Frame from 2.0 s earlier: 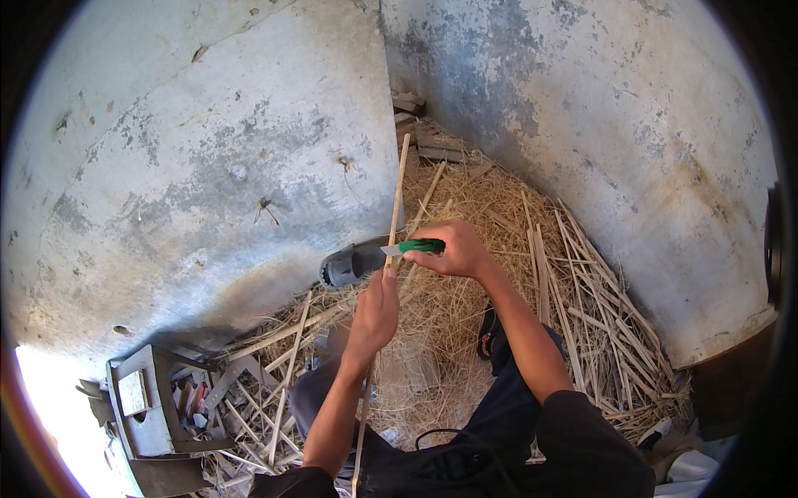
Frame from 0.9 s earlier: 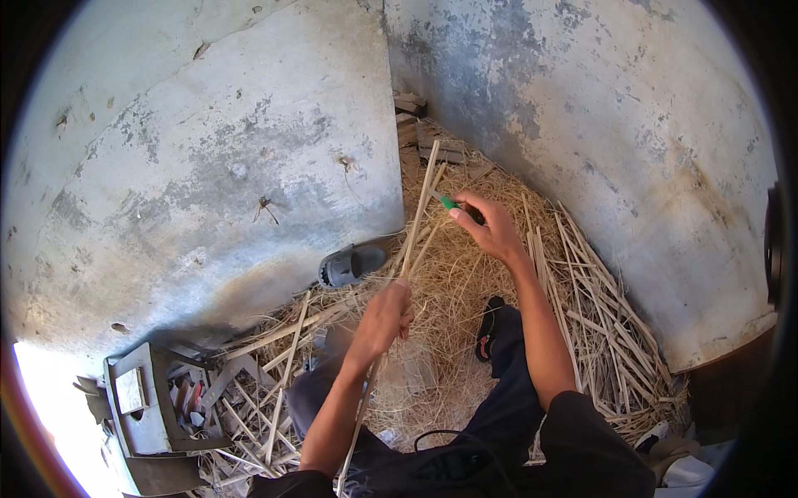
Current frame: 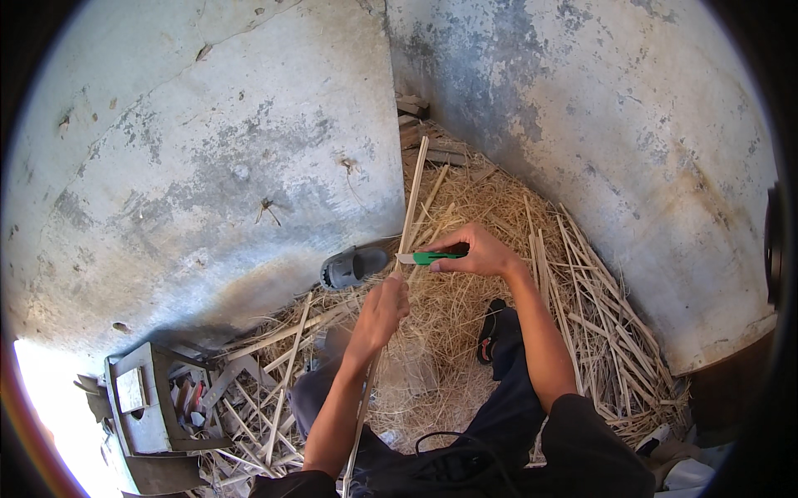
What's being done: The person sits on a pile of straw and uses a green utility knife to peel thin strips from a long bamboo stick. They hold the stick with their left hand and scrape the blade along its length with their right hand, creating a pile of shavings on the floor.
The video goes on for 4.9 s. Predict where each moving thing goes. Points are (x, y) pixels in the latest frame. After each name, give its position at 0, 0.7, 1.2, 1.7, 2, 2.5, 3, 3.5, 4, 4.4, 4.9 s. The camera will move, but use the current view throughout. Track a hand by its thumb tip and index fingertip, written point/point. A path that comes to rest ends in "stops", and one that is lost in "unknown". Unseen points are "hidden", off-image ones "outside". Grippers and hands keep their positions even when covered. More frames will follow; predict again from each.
green utility knife: (428, 258) (424, 246) (466, 202) (508, 177) (490, 195) (483, 197) (477, 199) (470, 202) (465, 207) (464, 207) (478, 203)
long bamboo stick: (387, 314) (380, 314) (399, 323) (422, 328) (405, 315) (412, 315) (409, 319) (409, 316) (401, 321) (399, 321) (386, 320)
left hand: (393, 275)/(402, 296) (388, 274)/(397, 299) (412, 292)/(410, 318) (433, 306)/(429, 328) (406, 289)/(427, 310) (408, 289)/(432, 294) (415, 282)/(415, 274) (420, 286)/(425, 284) (420, 282)/(416, 283) (417, 280)/(415, 283) (402, 275)/(404, 279)
right hand: (431, 274)/(422, 254) (427, 258)/(419, 238) (462, 209)/(462, 197) (503, 179)/(505, 175) (489, 185)/(478, 185) (458, 197)/(453, 195) (455, 202)/(452, 201) (454, 206)/(445, 204) (441, 217)/(437, 215) (439, 218)/(437, 217) (454, 204)/(449, 203)

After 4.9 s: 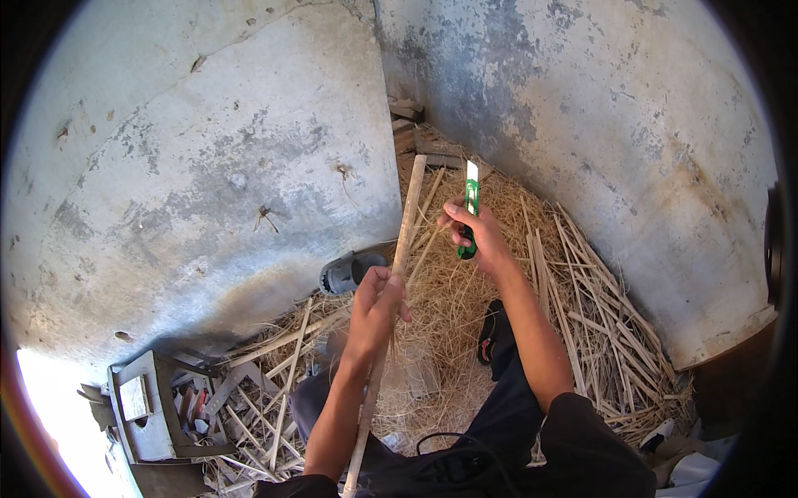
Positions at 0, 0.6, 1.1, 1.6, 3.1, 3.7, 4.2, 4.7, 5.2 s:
green utility knife: (471, 205) (484, 200) (486, 199) (475, 201) (496, 196) (496, 198) (502, 194) stops
long bamboo stick: (384, 324) (409, 330) (412, 331) (402, 328) (419, 326) (418, 330) (423, 326) stops
left hand: (398, 279)/(400, 282) (423, 293)/(422, 297) (424, 291)/(423, 298) (410, 282)/(427, 292) (376, 276)/(377, 259) (412, 335)/(425, 310) (385, 322)/(391, 310) (387, 288)/(377, 273) (354, 282)/(324, 246)
right hand: (448, 207)/(444, 206) (455, 203)/(459, 174) (461, 200)/(466, 178) (450, 204)/(454, 173) (461, 198)/(477, 174) (463, 198)/(478, 179) (467, 195)/(482, 178) stops

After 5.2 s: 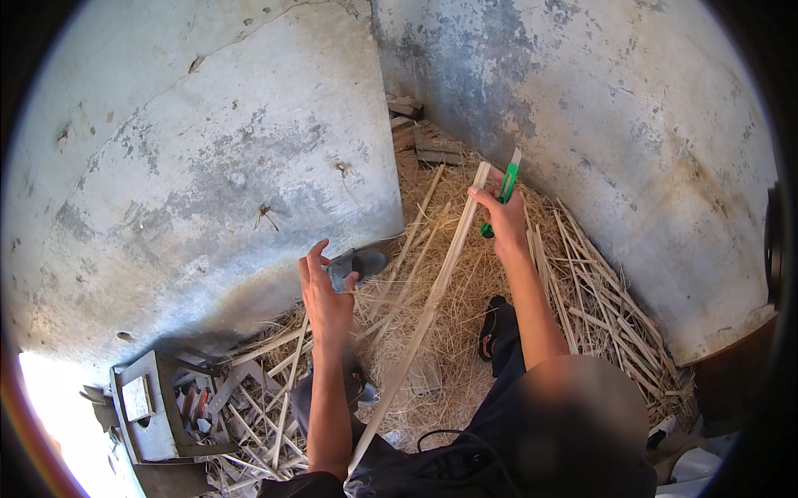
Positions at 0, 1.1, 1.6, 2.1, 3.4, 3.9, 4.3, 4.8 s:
green utility knife: (506, 188) (486, 194) (455, 210) (438, 228) (420, 261) (410, 275) (408, 269) (418, 255)
long bamboo stick: (425, 320) (413, 327) (398, 319) (390, 317) (374, 315) stops
left hand: (354, 279)/(325, 243) (411, 295)/(415, 287) (419, 303)/(423, 284) (410, 296)/(411, 275) (407, 294)/(393, 303) (402, 294)/(389, 294) stops
right hand: (471, 189)/(487, 172) (458, 197)/(466, 182) (433, 226)/(434, 213) (422, 265)/(416, 240) (415, 269)/(412, 260) (407, 285)/(408, 269) (404, 278)/(407, 260) (412, 263)/(417, 248)

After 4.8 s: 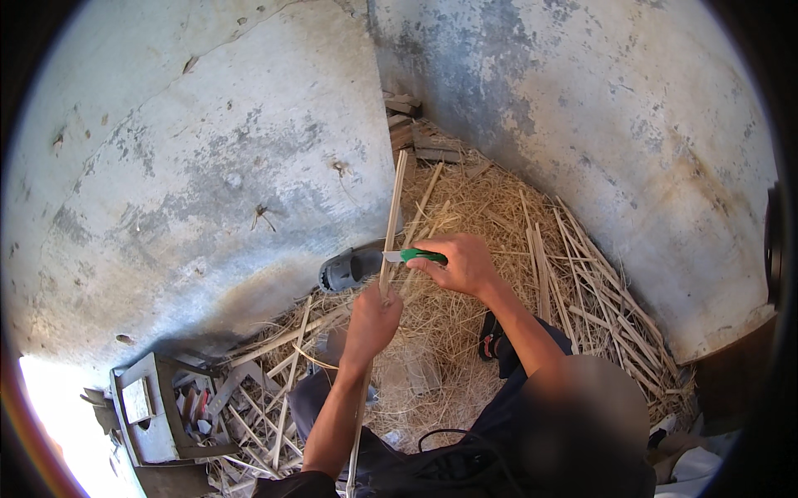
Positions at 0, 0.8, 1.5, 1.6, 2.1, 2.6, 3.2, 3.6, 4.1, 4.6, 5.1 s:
green utility knife: (415, 255) (464, 204) (497, 178) (480, 195) (471, 203) (481, 200) (420, 268) (413, 270) (422, 252) (431, 237) (451, 212)
long bamboo stick: (375, 320) (398, 334) (396, 329) (396, 328) (409, 326) (415, 322) (380, 311) (378, 313) (382, 315) (386, 317) (394, 322)
left hand: (396, 295)/(389, 296) (419, 318)/(412, 318) (420, 310)/(411, 312) (419, 308)/(412, 309) (436, 315)/(411, 286) (443, 324)/(434, 329) (414, 300)/(394, 311) (408, 295)/(394, 310) (408, 297)/(396, 310) (412, 300)/(400, 313) (422, 308)/(404, 324)
right hand: (410, 264)/(415, 248) (456, 208)/(461, 199) (492, 181)/(489, 185) (466, 195)/(461, 201) (444, 211)/(438, 203) (455, 202)/(446, 196) (414, 277)/(419, 264) (408, 283)/(416, 266) (415, 263)/(422, 249) (421, 248)/(431, 233) (439, 217)/(446, 211)

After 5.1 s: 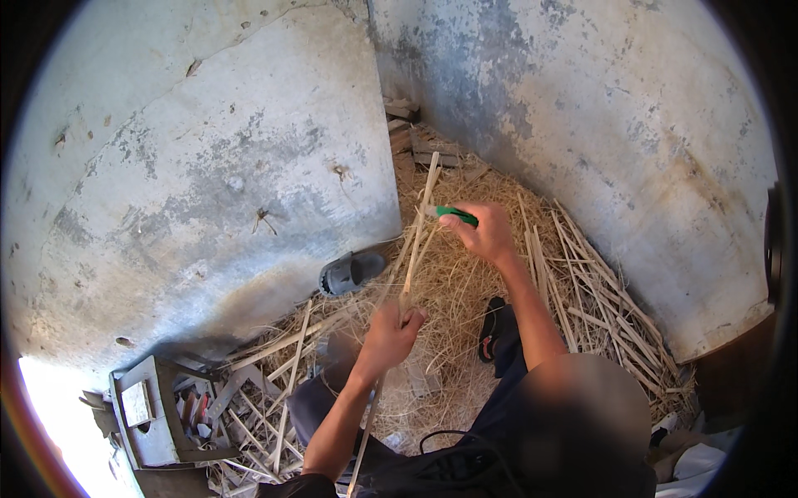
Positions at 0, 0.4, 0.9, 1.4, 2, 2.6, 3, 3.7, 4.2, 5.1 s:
green utility knife: (451, 214) (467, 195) (479, 182) (482, 185) (423, 260) (416, 270) (416, 266) (423, 259) (479, 198) (473, 203)
long bamboo stick: (397, 322) (403, 328) (406, 330) (394, 319) (382, 313) (381, 314) (380, 315) (381, 316) (407, 321) (405, 323)
left hand: (424, 309)/(406, 324) (428, 315)/(410, 328) (435, 323)/(416, 334) (417, 297)/(401, 325) (409, 293)/(394, 314) (407, 292)/(398, 306) (408, 295)/(398, 308) (411, 299)/(400, 310) (428, 316)/(417, 331) (418, 292)/(421, 318)
right hand: (440, 219)/(447, 213) (454, 199)/(459, 196) (473, 182)/(480, 185) (477, 185)/(481, 187) (420, 271)/(427, 260) (412, 284)/(417, 266) (413, 279)/(418, 259) (419, 270)/(423, 252) (462, 211)/(465, 206) (465, 208)/(470, 201)

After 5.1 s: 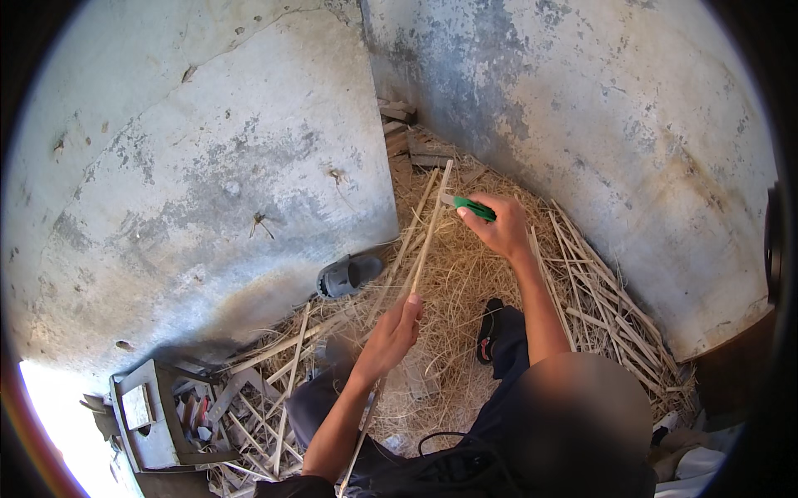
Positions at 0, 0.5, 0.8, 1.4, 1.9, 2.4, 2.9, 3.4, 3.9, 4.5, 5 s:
green utility knife: (468, 205) (506, 181) (501, 180) (482, 197) (455, 202) (430, 245) (425, 248) (424, 242) (427, 238) (433, 230) (452, 211)
long bamboo stick: (400, 326) (424, 333) (403, 324) (410, 325) (399, 326) (384, 327) (383, 328) (380, 329) (382, 331) (384, 332) (394, 334)
left hand: (413, 296)/(417, 321) (435, 313)/(428, 344) (412, 299)/(420, 328) (409, 294)/(432, 310) (408, 288)/(425, 310) (397, 285)/(407, 301) (401, 294)/(403, 303) (399, 291)/(401, 304) (399, 292)/(400, 303) (402, 294)/(400, 304) (415, 302)/(411, 316)
right hand: (460, 211)/(465, 204) (499, 182)/(502, 182) (498, 182)/(491, 184) (461, 197)/(457, 203) (456, 209)/(452, 207) (425, 254)/(430, 244) (419, 259)/(424, 247) (421, 252)/(425, 242) (423, 247)/(427, 234) (428, 239)/(432, 228) (445, 218)/(450, 211)

